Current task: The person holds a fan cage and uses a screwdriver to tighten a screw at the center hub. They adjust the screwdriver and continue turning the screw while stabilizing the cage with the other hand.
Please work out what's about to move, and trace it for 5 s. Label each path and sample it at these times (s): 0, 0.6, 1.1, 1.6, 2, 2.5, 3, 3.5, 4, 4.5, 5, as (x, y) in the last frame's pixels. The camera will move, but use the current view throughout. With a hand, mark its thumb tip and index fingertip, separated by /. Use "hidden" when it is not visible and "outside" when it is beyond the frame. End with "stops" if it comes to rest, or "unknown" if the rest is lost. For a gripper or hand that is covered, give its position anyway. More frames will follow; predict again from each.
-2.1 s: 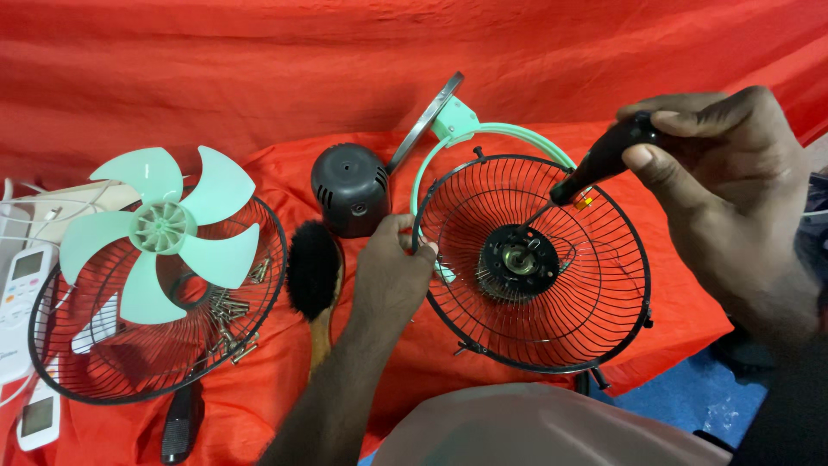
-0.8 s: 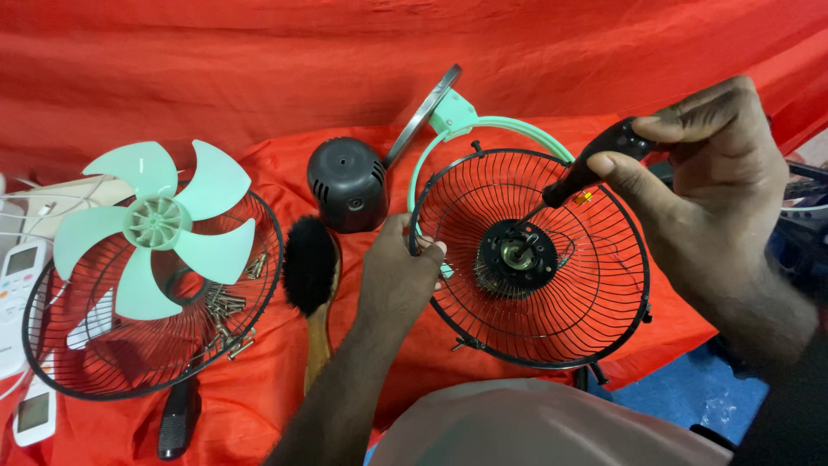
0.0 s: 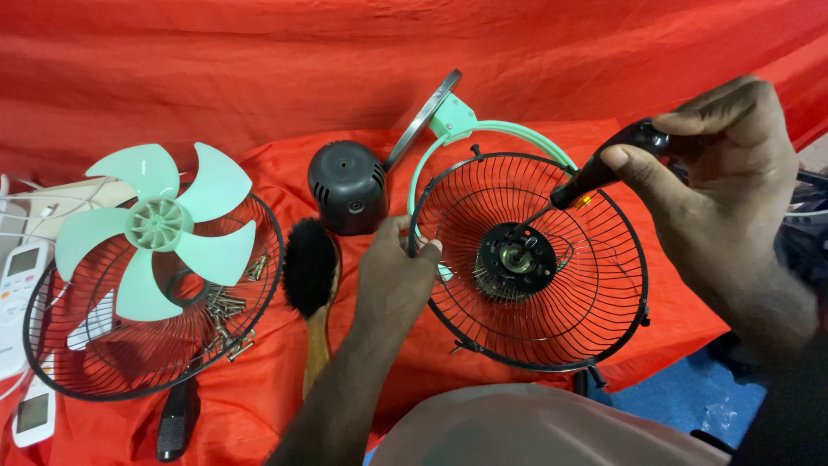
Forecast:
black-handled screwdriver: (594, 172) (571, 175) (573, 178) (585, 175) (577, 173) (582, 172) (583, 175) (583, 178) (576, 180) (577, 174) (581, 174)
right hand: (620, 148)/(672, 117) (614, 186)/(633, 156) (592, 189)/(632, 158) (601, 178)/(654, 138) (600, 186)/(629, 145) (604, 178)/(640, 140) (615, 177)/(650, 143) (619, 181)/(659, 148) (610, 203)/(647, 164) (615, 194)/(651, 155) (630, 182)/(655, 147)

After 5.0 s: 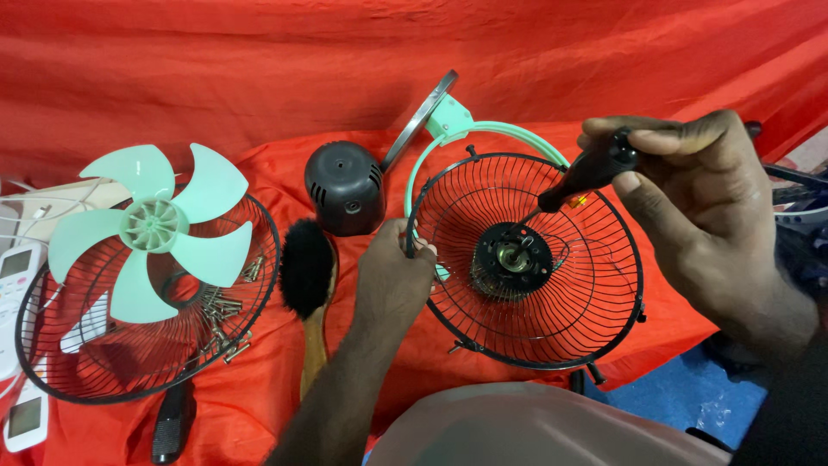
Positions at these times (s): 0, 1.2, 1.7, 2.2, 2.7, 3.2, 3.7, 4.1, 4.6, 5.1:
black-handled screwdriver: (581, 175) (565, 161) (575, 153) (577, 159) stops
left hand: (432, 246)/(421, 232) (580, 189)/(577, 153) (592, 185)/(573, 141) (585, 177)/(594, 151) (588, 192)/(589, 153) (594, 195)/(578, 155) (579, 177)/(591, 150) (591, 181)/(594, 152) (599, 195)/(574, 158) (582, 194)/(588, 160)
right hand: (629, 183)/(653, 149) (569, 180)/(596, 145) (593, 160)/(615, 128) (612, 165)/(616, 137) (593, 164)/(620, 139) (589, 169)/(629, 141) (609, 166)/(623, 141) (588, 169)/(627, 143) (589, 170)/(620, 145) (601, 173)/(606, 141)

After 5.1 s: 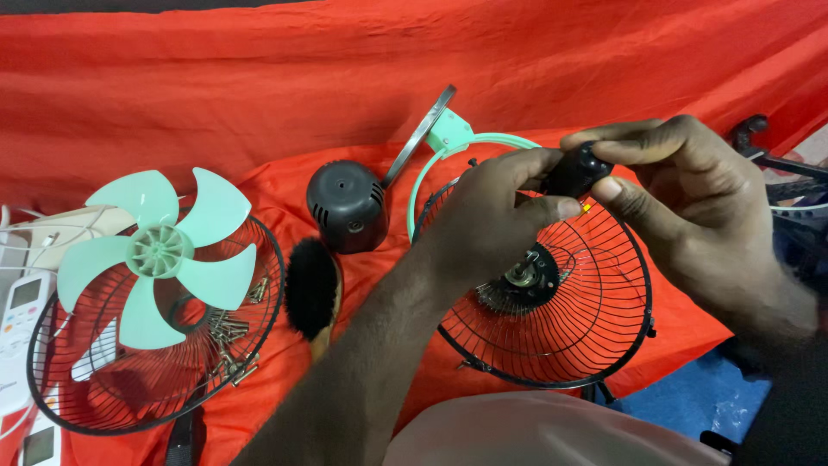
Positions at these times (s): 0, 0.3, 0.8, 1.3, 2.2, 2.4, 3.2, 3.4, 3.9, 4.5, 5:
left hand: (580, 207)/(585, 171) (580, 202)/(570, 161) (578, 192)/(580, 161) (591, 200)/(585, 166) (566, 190)/(577, 162) (575, 202)/(569, 161) (566, 202)/(561, 156) (598, 206)/(573, 165) (576, 201)/(571, 156) (586, 208)/(565, 169) (590, 196)/(573, 154)
right hand: (597, 186)/(601, 154) (581, 197)/(615, 162) (600, 174)/(607, 142) (598, 188)/(616, 153) (608, 179)/(601, 152) (599, 187)/(611, 159) (585, 182)/(602, 150) (578, 193)/(605, 159) (593, 181)/(603, 148) (597, 188)/(596, 164) (617, 179)/(609, 155)

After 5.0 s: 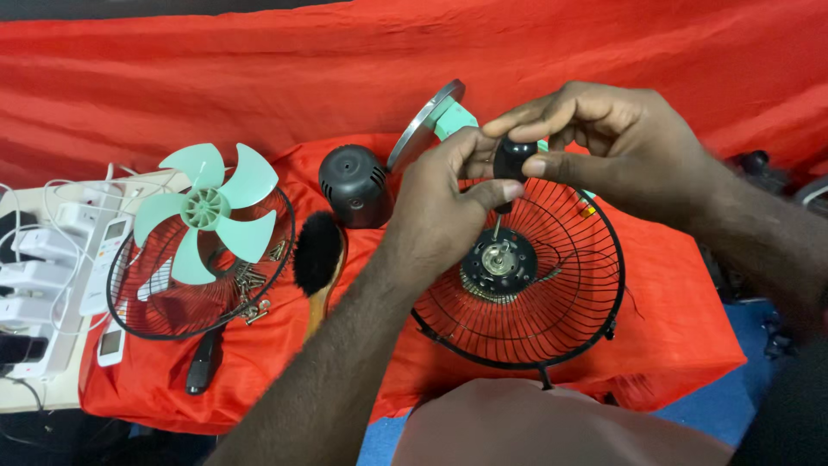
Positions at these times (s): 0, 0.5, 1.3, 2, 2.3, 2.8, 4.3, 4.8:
left hand: (521, 187)/(514, 148) (540, 181)/(515, 161) (527, 181)/(521, 164) (536, 187)/(525, 176) (554, 194)/(519, 165) (528, 188)/(525, 156) (529, 187)/(524, 154) (537, 193)/(519, 174)
right hand: (541, 172)/(530, 148) (521, 178)/(531, 143) (550, 162)/(546, 131) (558, 159)/(547, 140) (540, 180)/(545, 149) (546, 168)/(531, 136) (549, 167)/(555, 138) (556, 159)/(544, 141)

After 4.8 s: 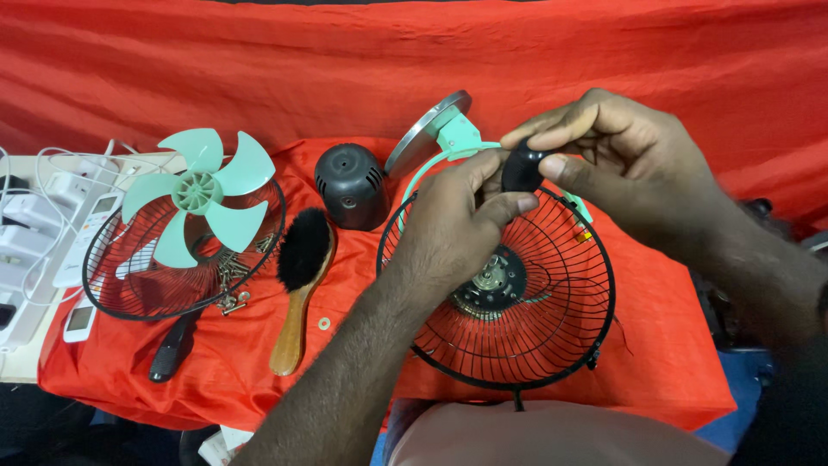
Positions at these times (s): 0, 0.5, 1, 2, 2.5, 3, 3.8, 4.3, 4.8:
left hand: (534, 204)/(519, 184) (537, 200)/(509, 178) (539, 203)/(518, 174) (548, 191)/(523, 168) (548, 203)/(520, 171) (526, 195)/(529, 173) (517, 191)/(522, 172) (532, 194)/(529, 161) (540, 194)/(516, 159)
right hand: (553, 170)/(542, 151) (522, 186)/(540, 155) (534, 179)/(547, 148) (526, 177)/(538, 150) (529, 189)/(551, 160) (544, 176)/(540, 148) (541, 173)/(530, 145) (536, 182)/(527, 153) (512, 184)/(522, 158)

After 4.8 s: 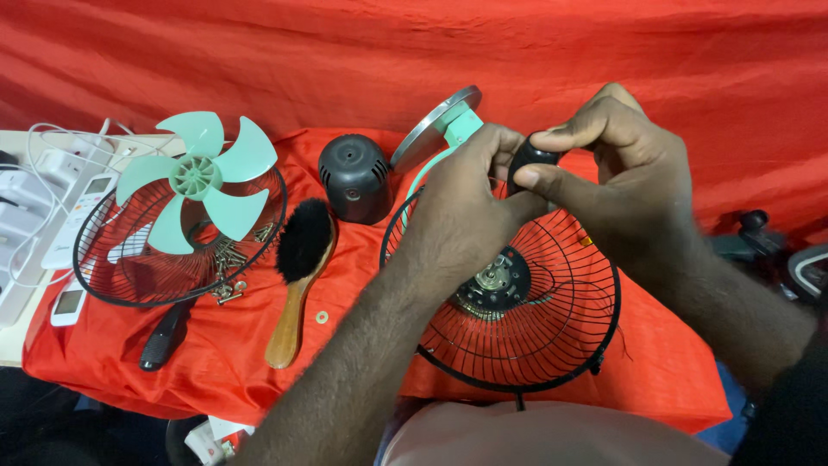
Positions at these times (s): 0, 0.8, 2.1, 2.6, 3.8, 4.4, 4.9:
black-handled screwdriver: (523, 164) (538, 164) (533, 174) (545, 165) (536, 180) (546, 171) (536, 171)
left hand: (558, 195)/(534, 158) (559, 196)/(531, 158) (543, 196)/(528, 129) (554, 198)/(525, 110) (565, 209)/(521, 186) (555, 211)/(556, 173) (570, 196)/(526, 171)
right hand: (529, 184)/(542, 157) (539, 184)/(550, 146) (551, 188)/(544, 143) (544, 183)/(566, 148) (559, 184)/(554, 146) (540, 194)/(577, 166) (570, 179)/(568, 148)

